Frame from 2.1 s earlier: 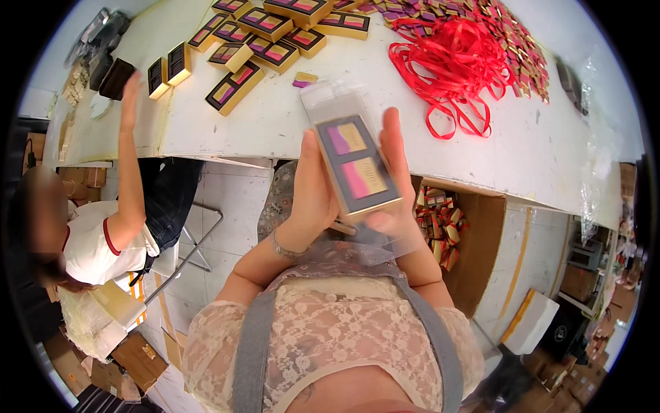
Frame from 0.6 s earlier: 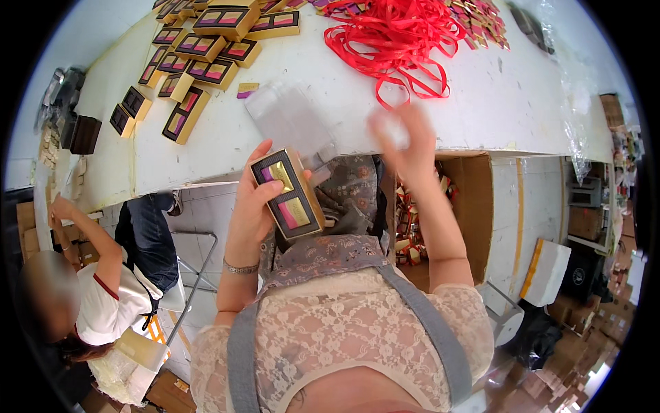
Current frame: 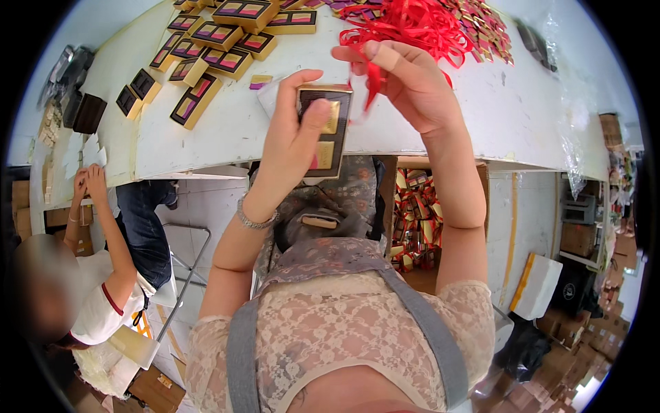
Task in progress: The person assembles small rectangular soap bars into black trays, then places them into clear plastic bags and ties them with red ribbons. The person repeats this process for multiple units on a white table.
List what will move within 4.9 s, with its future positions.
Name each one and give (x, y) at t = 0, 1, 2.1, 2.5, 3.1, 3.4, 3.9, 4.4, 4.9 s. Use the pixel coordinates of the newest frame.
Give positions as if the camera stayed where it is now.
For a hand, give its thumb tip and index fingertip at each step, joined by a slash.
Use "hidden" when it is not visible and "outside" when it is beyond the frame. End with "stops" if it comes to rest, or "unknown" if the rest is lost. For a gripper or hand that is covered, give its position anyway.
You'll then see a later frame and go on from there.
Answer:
gold box with black tray: (322, 132) (277, 130) (243, 115) (233, 115) (236, 102) (241, 82) (292, 130) hidden hidden
clear plastic sleeve: (322, 132) (277, 130) (243, 115) (233, 115) (236, 102) (241, 82) (292, 130) hidden hidden
red ribbon loop: (372, 78) (295, 92) (250, 103) (246, 97) (247, 72) (280, 112) (292, 105) hidden hidden
clear plastic sleeve: hidden hidden hidden hidden hidden hidden hidden (310, 120) (284, 121)
left hand: (325, 105)/(315, 75) (255, 79)/(255, 83) (197, 76)/(220, 63) (200, 72)/(206, 61) (200, 68)/(215, 47) (220, 56)/(202, 57) (298, 119)/(263, 102) (317, 130)/(287, 102) (235, 101)/(255, 91)
right hand: (368, 43)/(349, 56) (341, 102)/(342, 90) (285, 159)/(279, 128) (282, 161)/(277, 138) (287, 140)/(282, 132) (291, 119)/(277, 115) (339, 133)/(344, 107) (321, 106)/(337, 106) (309, 135)/(310, 130)

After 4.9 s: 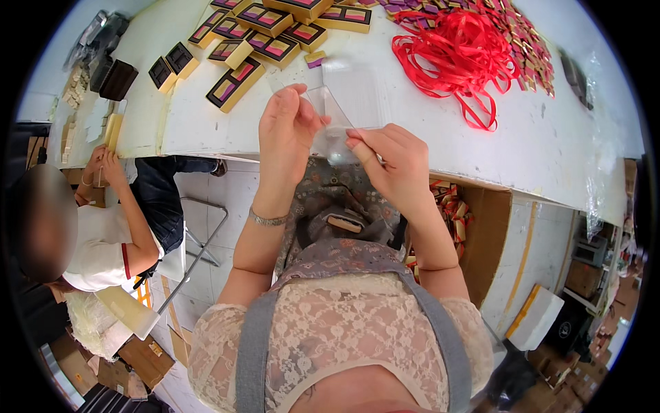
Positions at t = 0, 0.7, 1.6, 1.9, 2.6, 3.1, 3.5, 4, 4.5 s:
clear plastic sleeve: (330, 122) (331, 147) (341, 182) (340, 181) (240, 155) (222, 176) (193, 132) (301, 129) (356, 164)
gold box with black tray: (230, 52) (230, 52) (230, 52) (230, 52) (230, 52) (230, 52) (261, 135) (298, 127) (356, 164)
left hand: (281, 92)/(303, 84) (308, 116)/(302, 94) (346, 167)/(332, 145) (346, 176)/(324, 135) (265, 164)/(229, 129) (176, 160)/(187, 136) (155, 144)/(166, 115) (240, 112)/(279, 81) (359, 152)/(341, 116)
right hand: (355, 142)/(356, 136) (358, 160)/(358, 128) (347, 148)/(349, 137) (349, 149)/(343, 141) (315, 65)/(322, 55) (257, 42)/(263, 14) (301, 144)/(284, 105) (326, 175)/(348, 87) (357, 132)/(362, 114)

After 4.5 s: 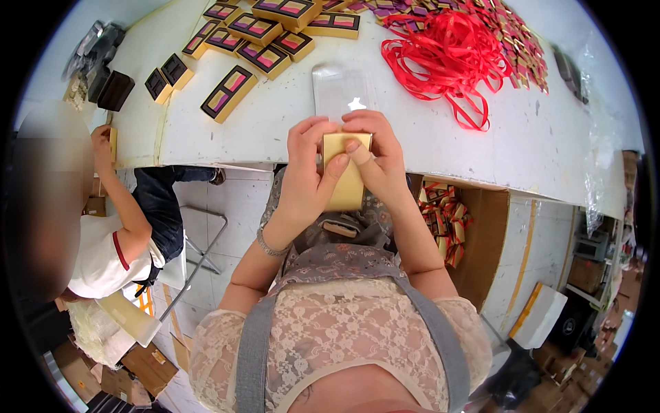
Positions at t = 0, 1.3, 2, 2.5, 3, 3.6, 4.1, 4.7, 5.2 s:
clear plastic sleeve: (345, 170) (316, 165) (349, 73) (309, 93) (296, 103) (305, 101) (307, 83) (297, 109) (364, 150)
gold box with black tray: (345, 170) (317, 165) (349, 74) (309, 93) (296, 104) (305, 101) (307, 83) (297, 109) (365, 150)
red ribbon loop: hidden hidden (441, 20) (326, 78) (308, 101) (312, 69) (334, 119) (313, 91) (367, 124)
left hand: (348, 159)/(330, 124) (308, 157)/(311, 130) (359, 52)/(332, 26) (292, 42)/(292, 37) (265, 58)/(290, 52) (301, 63)/(288, 46) (305, 52)/(265, 54) (290, 78)/(260, 73) (334, 124)/(332, 105)
right hand: (345, 139)/(350, 121) (432, 64)/(443, 59) outside (357, 120)/(345, 109) (338, 142)/(335, 130) (341, 143)/(337, 134) (346, 122)/(336, 124) (344, 125)/(338, 133) (383, 159)/(383, 128)

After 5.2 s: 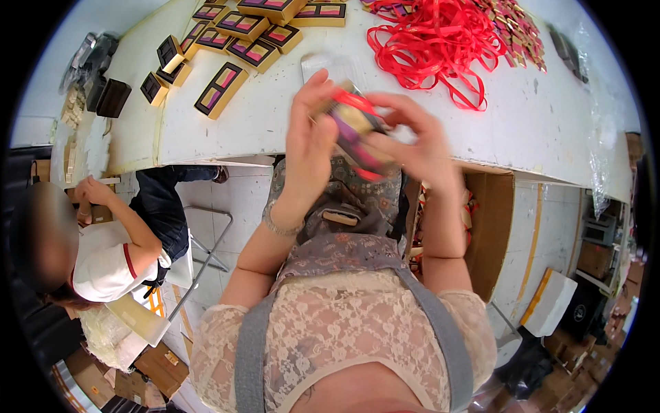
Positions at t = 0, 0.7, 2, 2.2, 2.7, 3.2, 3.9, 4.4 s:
clear plastic sleeve: hidden (320, 105) (332, 165) (321, 169) (184, 181) (195, 117) (342, 149) (343, 163)
gold box with black tray: (221, 90) (221, 90) (221, 90) (221, 90) (218, 90) (254, 124) (340, 147) (341, 162)
left hand: (322, 107)/(320, 89) (282, 77)/(294, 67) (337, 157)/(315, 123) (327, 156)/(308, 124) (160, 177)/(164, 143) (155, 141)/(174, 102) (347, 137)/(326, 102) (354, 156)/(325, 117)
right hand: (376, 140)/(375, 110) (348, 106)/(348, 100) (336, 125)/(331, 115) (334, 144)/(325, 122) (241, 80)/(209, 70) (286, 153)/(286, 97) (345, 113)/(352, 97) (351, 121)/(350, 113)

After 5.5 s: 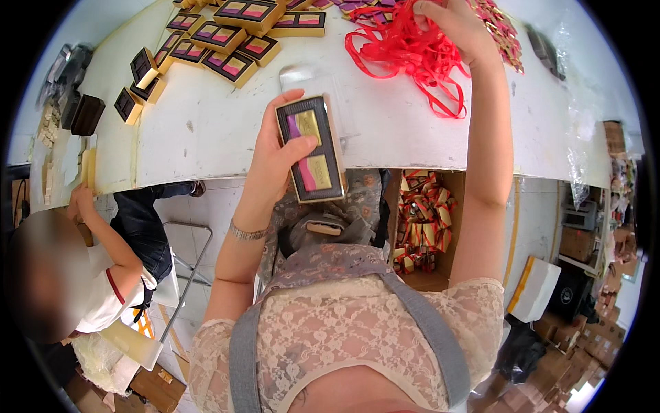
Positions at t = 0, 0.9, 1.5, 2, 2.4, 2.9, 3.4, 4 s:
clear plastic sleeve: (311, 150) (368, 92) (320, 110) (274, 118) (259, 120) (252, 107) (251, 110) (250, 87)
gold box with black tray: (311, 150) (369, 94) (322, 111) (275, 118) (257, 123) (251, 108) (250, 112) (249, 88)
red ribbon loop: hidden (446, 12) (331, 105) (284, 111) (282, 102) (276, 95) (271, 90) (283, 105)
left hand: (312, 139)/(303, 95) (369, 65)/(359, 27) (314, 56)/(313, 38) (215, 61)/(259, 49) (261, 89)/(235, 47) (205, 61)/(244, 43) (218, 66)/(216, 47) (207, 48)/(234, 42)
right hand: (418, 7)/(412, 1) outside (350, 142)/(340, 112) (328, 154)/(316, 128) (309, 173)/(296, 125) (317, 161)/(306, 150) (321, 141)/(310, 132) (296, 138)/(292, 127)

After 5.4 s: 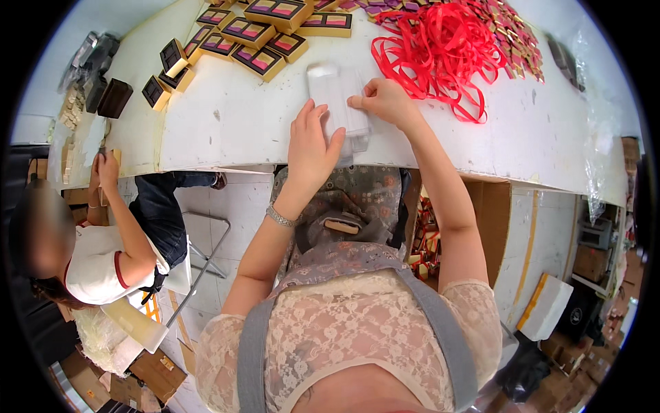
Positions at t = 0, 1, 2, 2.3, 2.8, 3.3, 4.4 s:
clear plastic sleeve: (340, 112) (328, 101) (337, 180) (335, 182) (321, 181) (203, 134) (343, 117)
gold box with black tray: (278, 11) (278, 11) (278, 11) (278, 11) (278, 11) (282, 17) (352, 115)
left hand: (340, 129)/(321, 104) (286, 99)/(294, 78) (334, 159)/(324, 137) (340, 167)/(317, 138) (314, 159)/(304, 132) (160, 125)/(179, 97) (312, 137)/(307, 118)
right hand: (359, 92)/(371, 94) (353, 143)/(353, 136) (334, 151)/(339, 129) (339, 138)/(337, 133) (327, 162)/(318, 143) (295, 38)/outside (352, 129)/(370, 69)

